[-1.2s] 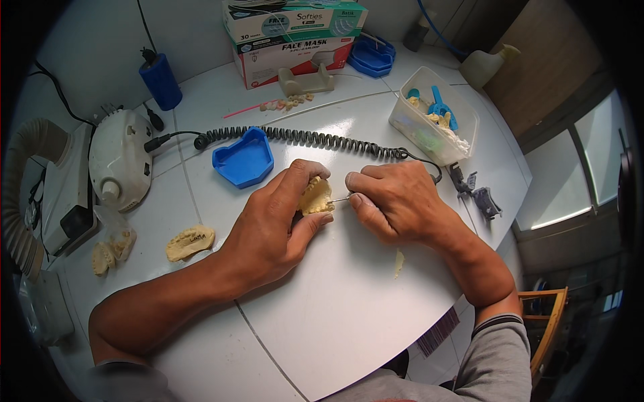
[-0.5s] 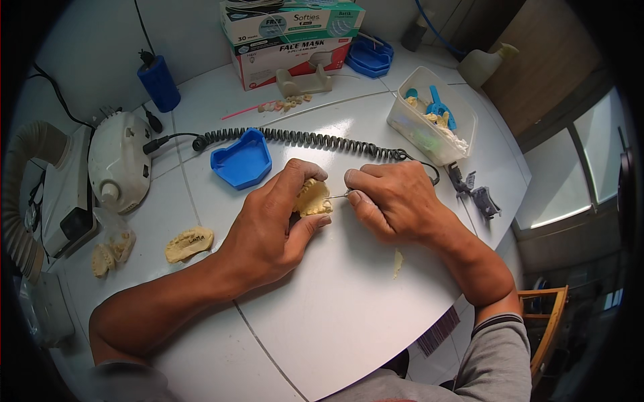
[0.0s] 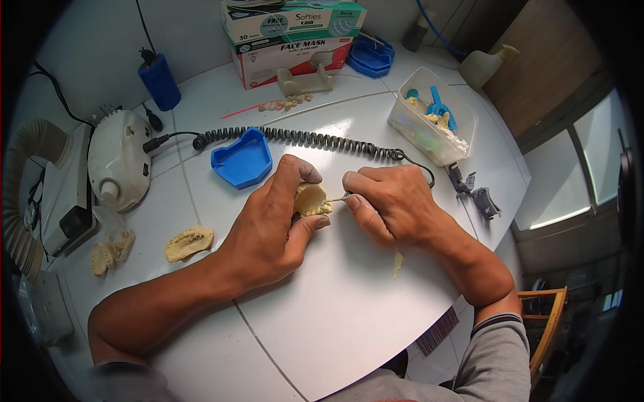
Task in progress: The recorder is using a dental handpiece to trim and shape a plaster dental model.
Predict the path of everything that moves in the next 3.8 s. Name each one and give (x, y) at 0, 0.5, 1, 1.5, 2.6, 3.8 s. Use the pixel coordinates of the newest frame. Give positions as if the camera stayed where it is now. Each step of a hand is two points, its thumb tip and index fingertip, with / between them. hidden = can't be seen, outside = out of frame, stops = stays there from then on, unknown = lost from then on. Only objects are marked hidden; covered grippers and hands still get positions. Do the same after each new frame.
right hand: (352, 203)/(357, 196) (352, 204)/(360, 199) (352, 204)/(359, 200) (352, 205)/(360, 201) (353, 203)/(362, 200) (361, 188)/(365, 191)

